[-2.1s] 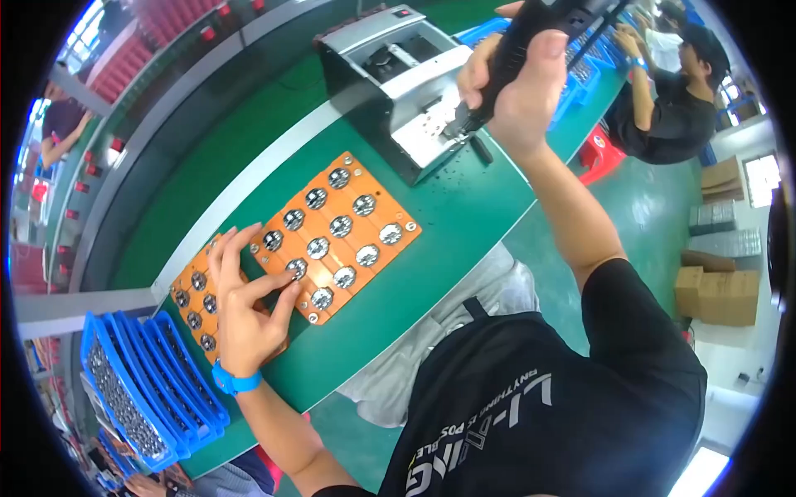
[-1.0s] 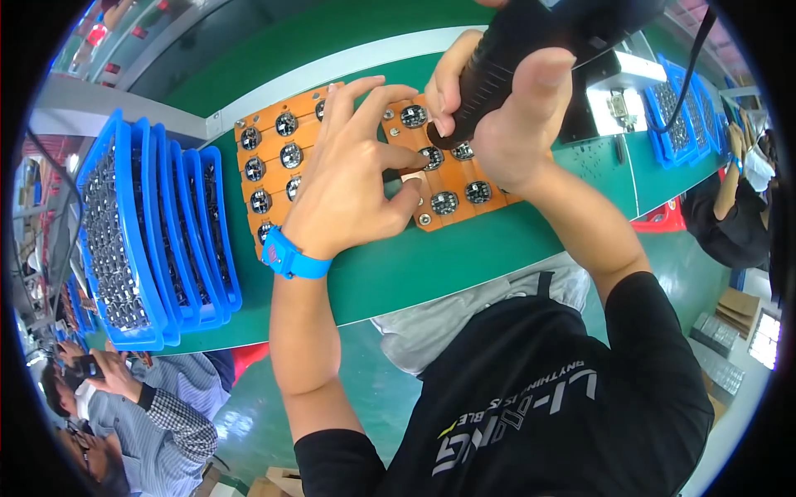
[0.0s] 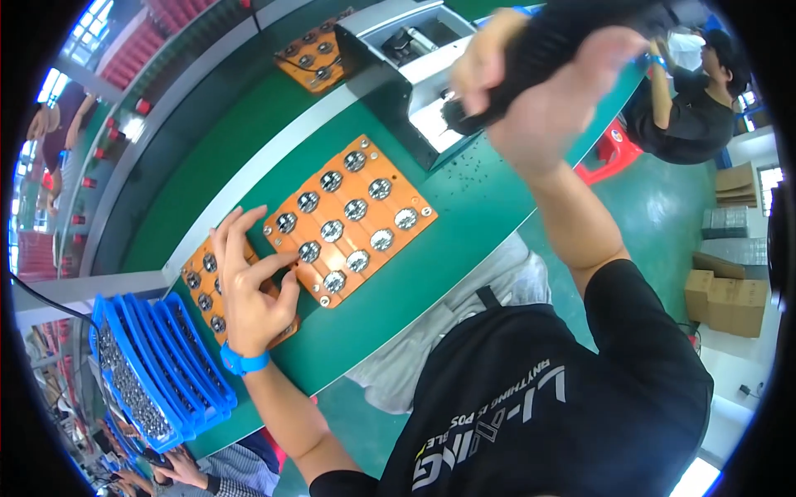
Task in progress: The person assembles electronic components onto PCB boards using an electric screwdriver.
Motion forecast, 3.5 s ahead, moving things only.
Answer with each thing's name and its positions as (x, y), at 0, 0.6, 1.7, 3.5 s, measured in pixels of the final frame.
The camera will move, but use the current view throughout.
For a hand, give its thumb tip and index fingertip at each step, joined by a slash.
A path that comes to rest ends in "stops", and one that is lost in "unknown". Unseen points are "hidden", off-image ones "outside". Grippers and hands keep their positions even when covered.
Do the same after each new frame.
black electric screwdriver: (547, 50) (541, 24) (391, 31) (550, 28)
left hand: (284, 279)/(289, 261) (285, 284)/(294, 263) (277, 275)/(284, 253) (354, 209)/(330, 148)
right hand: (649, 38)/outside (613, 48)/outside outside (651, 5)/outside

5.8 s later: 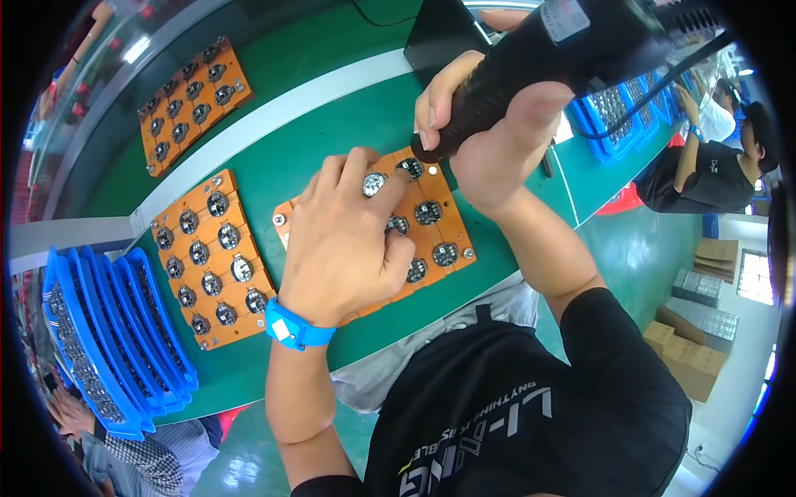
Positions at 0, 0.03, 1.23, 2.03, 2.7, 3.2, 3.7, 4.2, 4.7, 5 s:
black electric screwdriver: (541, 62) (535, 62) (702, 125) (606, 105) (553, 89) (486, 67) (725, 142) (704, 122) (709, 127) (495, 65)
left hand: (383, 233)/(392, 181) (383, 234)/(392, 182) (369, 243)/(382, 186) (374, 239)/(384, 184) (375, 246)/(385, 190) (376, 245)/(381, 197) (346, 240)/(355, 187) (346, 248)/(354, 193) (342, 245)/(353, 195) (346, 243)/(358, 200)
right hand: (523, 91)/(480, 61) (517, 95)/(477, 63) (741, 167)/(661, 97) (688, 198)/(525, 4) (571, 144)/(478, 27) (457, 147)/(406, 33) (760, 219)/(748, 117) (746, 217)/(722, 109) unknown

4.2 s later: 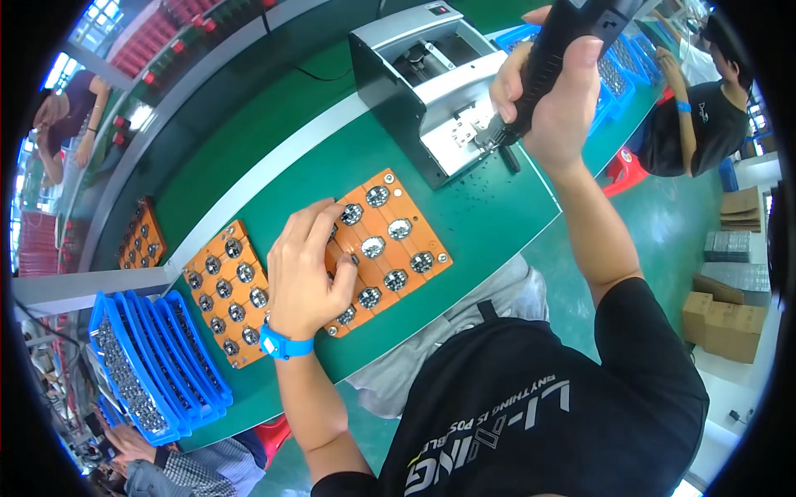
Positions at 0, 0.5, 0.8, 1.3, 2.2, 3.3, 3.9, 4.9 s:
black electric screwdriver: (556, 50) (527, 49) (354, 99) (334, 114) (571, 49) (348, 107) (305, 119) (611, 62)
left hand: (339, 257)/(337, 214) (336, 255)/(337, 216) (338, 253)/(342, 219) (342, 254)/(342, 223) (330, 256)/(336, 224) (334, 251)/(339, 216) (332, 248)/(335, 217) (315, 254)/(316, 221)
right hand: (647, 99)/(562, 28) (597, 47)/(529, 3) (369, 131)/(318, 79) (332, 167)/(307, 100) (631, 57)/outside (344, 141)/(312, 95) (287, 172)/(284, 133) (658, 151)/(646, 84)

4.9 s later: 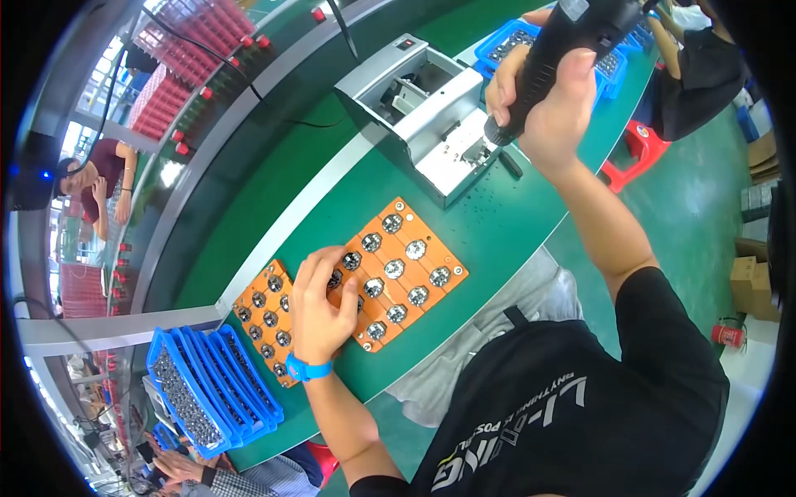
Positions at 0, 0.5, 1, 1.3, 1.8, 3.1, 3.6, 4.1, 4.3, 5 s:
black electric screwdriver: (560, 50) (524, 49) (420, 105) (312, 181) (359, 182) (337, 163) (316, 190) (297, 196) (286, 213) (576, 51)
left hand: (344, 282)/(341, 253) (350, 285)/(343, 256) (348, 281)/(343, 260) (349, 273)/(346, 260) (356, 267)/(351, 261) (346, 271)/(342, 259) (353, 270)/(350, 263) (355, 271)/(353, 267) (357, 272)/(354, 267) (345, 273)/(341, 267)
right hand: (636, 125)/(596, 60) (551, 45)/(488, 31) (486, 75)/(372, 65) (303, 216)/(292, 162) (360, 203)/(332, 156) (351, 173)/(307, 142) (310, 227)/(295, 172) (285, 244)/(283, 205) (276, 241)/(277, 211) (645, 66)/outside

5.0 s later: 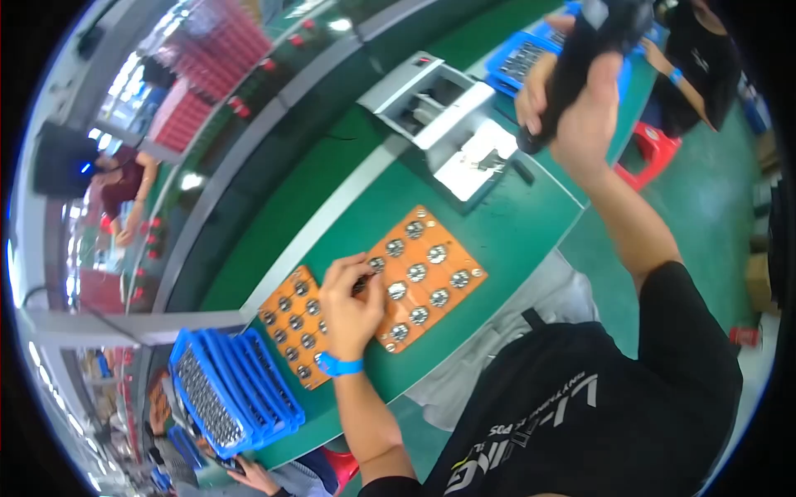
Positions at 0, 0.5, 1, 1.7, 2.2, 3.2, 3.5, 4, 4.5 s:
black electric screwdriver: (577, 65) (538, 71) (465, 123) (327, 206) (361, 158) (531, 74) (535, 69) (385, 166) (305, 228)
left hand: (374, 275)/(371, 269) (377, 278)/(374, 272) (371, 285)/(364, 266) (373, 285)/(372, 267) (366, 300)/(364, 270) (338, 292)/(330, 277) (342, 293)/(334, 278) (348, 296)/(342, 286) (358, 290)/(356, 286)
right hand: (637, 73)/(548, 17) (595, 145)/(547, 78) (517, 62)/(416, 75) (319, 239)/(310, 204) (364, 181)/(346, 166) (605, 68)/(543, 46) (565, 53)/(507, 43) (403, 106)/(342, 115) (303, 270)/(291, 209)

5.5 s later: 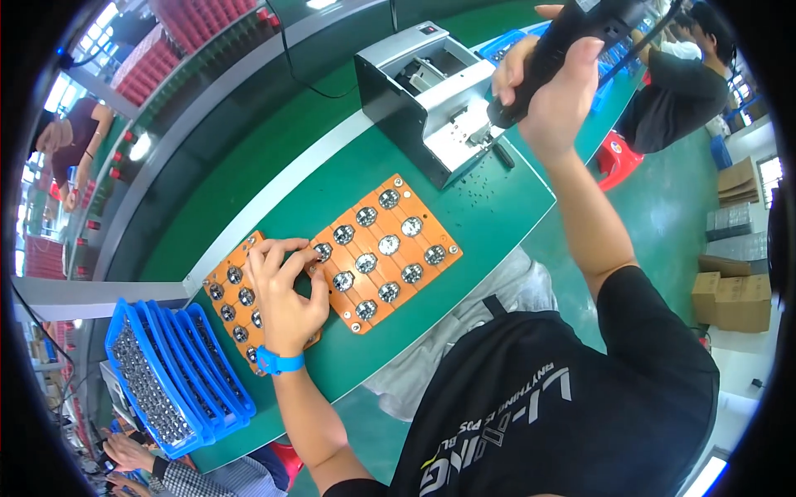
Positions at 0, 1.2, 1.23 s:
black electric screwdriver: (560, 47) (271, 151) (266, 161)
right hand: (597, 46)/(528, 10) (279, 158)/(255, 142) (257, 183)/(246, 154)

